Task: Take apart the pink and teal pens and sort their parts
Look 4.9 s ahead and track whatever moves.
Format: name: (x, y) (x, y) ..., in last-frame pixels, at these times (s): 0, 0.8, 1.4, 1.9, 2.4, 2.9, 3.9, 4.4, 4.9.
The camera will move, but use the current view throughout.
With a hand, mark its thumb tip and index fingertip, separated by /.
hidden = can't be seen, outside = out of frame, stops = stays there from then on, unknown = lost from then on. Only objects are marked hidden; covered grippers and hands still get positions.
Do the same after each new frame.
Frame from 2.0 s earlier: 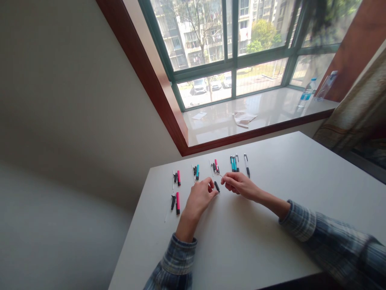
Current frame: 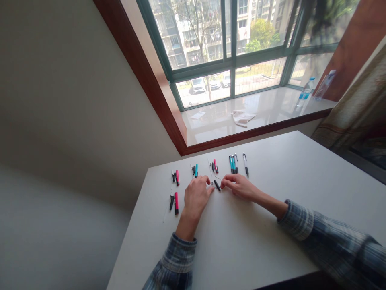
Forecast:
thin ink refill: (218, 178) (217, 178) (216, 179) (216, 178) (216, 177) (217, 177) (211, 194) stops
left hand: (212, 187)/(210, 185) (211, 184)/(209, 183) (213, 184)/(211, 185) (214, 187)/(211, 187) (213, 185)/(211, 185) (221, 176)/(222, 177) (210, 180)/(208, 174) (206, 180)/(207, 172) (209, 180)/(213, 172)
right hand: (223, 182)/(223, 189) (221, 183)/(222, 190) (221, 181)/(221, 188) (222, 181)/(221, 188) (221, 181)/(221, 188) (221, 178)/(221, 189) (223, 174)/(221, 185) (222, 179)/(218, 181) (224, 183)/(218, 184)

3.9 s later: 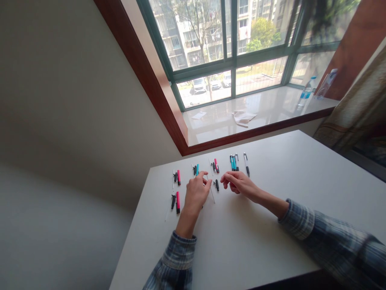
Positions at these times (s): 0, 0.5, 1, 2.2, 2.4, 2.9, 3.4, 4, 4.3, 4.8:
pink pen barrel: hidden hidden (223, 184) (224, 183) (226, 179) (226, 181) (226, 173) (227, 170) (230, 173) (229, 179)
left hand: (211, 180)/(209, 174) (207, 180)/(208, 172) (210, 180)/(214, 171) (212, 181)/(216, 172) (216, 176)/(218, 169) (222, 177)/(225, 177) (226, 184)/(224, 181) (221, 180)/(220, 180) (220, 180)/(220, 180) (220, 193)/(220, 195)
right hand: (224, 174)/(222, 184) (223, 179)/(219, 181) (225, 183)/(218, 184) (226, 184)/(220, 183) (226, 184)/(219, 177) (221, 185)/(213, 179) (229, 169)/(229, 164) (231, 165)/(232, 161) (231, 165)/(231, 162) (227, 171)/(226, 168)

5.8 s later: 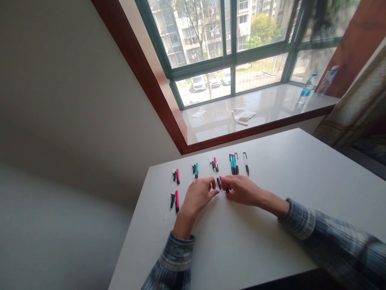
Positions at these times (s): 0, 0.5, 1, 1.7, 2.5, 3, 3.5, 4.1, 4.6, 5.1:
pink pen barrel: (223, 184) (224, 186) (223, 187) (219, 192) stops
teal pen: (232, 164) (232, 164) (232, 164) (233, 166) (258, 162) (273, 164) (274, 164) (246, 150) (232, 162) (222, 174)
teal pen: (235, 164) (235, 164) (235, 164) (235, 166) hidden hidden hidden hidden (265, 165) (265, 165)
black pen grip section: hidden hidden hidden hidden hidden hidden hidden (240, 151) (227, 158) (222, 165)
small metal pen tip: hidden hidden hidden hidden hidden hidden hidden (235, 153) (220, 155) (217, 160)
left hand: (218, 190)/(215, 190) (212, 188)/(212, 187) (214, 188)/(213, 185) (214, 180)/(213, 179) (225, 189)/(227, 190) (224, 184)/(226, 185) (234, 166)/(235, 168) (227, 162)/(223, 154) (225, 157)/(227, 155) (216, 157)/(224, 151)
right hand: (230, 192)/(226, 192) (229, 185)/(225, 186) (227, 188)/(222, 186) (232, 170)/(230, 165) (261, 166)/(260, 165) (271, 166)/(269, 160) (267, 164)/(267, 164) (246, 148)/(250, 145) (238, 160)/(238, 160) (233, 169)/(230, 176)

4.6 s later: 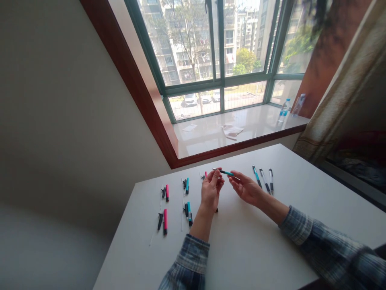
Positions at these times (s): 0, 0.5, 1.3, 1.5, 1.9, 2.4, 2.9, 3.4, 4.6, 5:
teal pen: (229, 174) (225, 185) (223, 183) (224, 184) (225, 187) (223, 186) (224, 187) (230, 181) (222, 169) (224, 171)
black pen grip section: (221, 172) (217, 178) (218, 179) (218, 177) (219, 179) (218, 180) (218, 179) (226, 175) (217, 168) (219, 166)
left hand: (220, 171)/(221, 169) (211, 171)/(219, 165) (215, 172)/(221, 168) (214, 172)/(218, 168) (215, 172)/(217, 169) (215, 172)/(214, 175) (214, 171)/(218, 170) (216, 173)/(216, 171) (212, 177)/(216, 173) (212, 174)/(212, 168)
right hand: (232, 174)/(232, 173) (227, 183)/(224, 190) (225, 182)/(224, 191) (226, 183)/(224, 191) (226, 185)/(221, 190) (225, 188)/(220, 191) (225, 189)/(220, 187) (225, 186)/(226, 185) (221, 172)/(220, 172) (222, 168)/(220, 174)

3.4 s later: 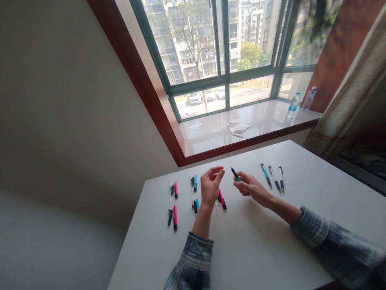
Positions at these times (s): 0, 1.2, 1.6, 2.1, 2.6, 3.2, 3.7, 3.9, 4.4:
teal pen: (239, 179) (230, 167) (232, 168) (233, 182) (232, 182) (233, 177) (233, 184) (233, 181) (233, 180)
black pen grip section: (235, 173) (224, 166) (227, 164) (228, 174) (227, 175) (228, 170) (228, 176) (227, 172) (226, 171)
left hand: (225, 170)/(224, 169) (221, 175)/(224, 171) (220, 171)/(220, 166) (227, 173)/(232, 171) (227, 172)/(231, 172) (226, 170)/(228, 163) (226, 171)/(226, 166) (226, 171)/(228, 166) (228, 172)/(224, 167)
right hand: (234, 184)/(234, 182) (228, 169)/(228, 169) (230, 166)/(228, 171) (234, 179)/(231, 187) (233, 180)/(230, 186) (232, 177)/(230, 183) (231, 180)/(228, 185) (232, 177)/(228, 183) (230, 182)/(228, 182)

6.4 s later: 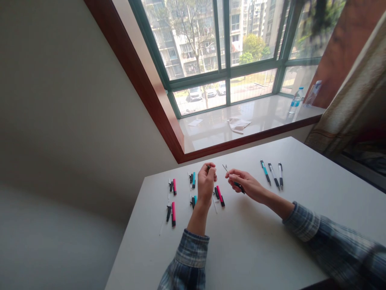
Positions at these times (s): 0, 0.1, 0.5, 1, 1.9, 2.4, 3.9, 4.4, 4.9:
teal pen: (237, 184) (237, 184) (237, 184) (243, 173) (245, 176) (247, 171) (240, 172) (243, 167) (243, 161)
black pen grip section: (209, 169) (214, 172) (209, 172) (222, 177) (225, 178) (226, 179) (222, 173) (230, 170) (235, 168)
left hand: (215, 166)/(215, 167) (223, 168)/(222, 166) (220, 165)/(219, 166) (235, 176)/(231, 178) (234, 178)/(231, 181) (235, 182)/(231, 180) (223, 176)/(223, 170) (231, 176)/(220, 159) (225, 175)/(219, 161)
right hand: (229, 176)/(226, 179) (229, 176)/(227, 179) (229, 177)/(229, 182) (230, 174)/(230, 176) (231, 177)/(234, 183) (235, 173)/(236, 177) (227, 174)/(225, 174) (231, 167)/(232, 168) (235, 165)/(237, 162)

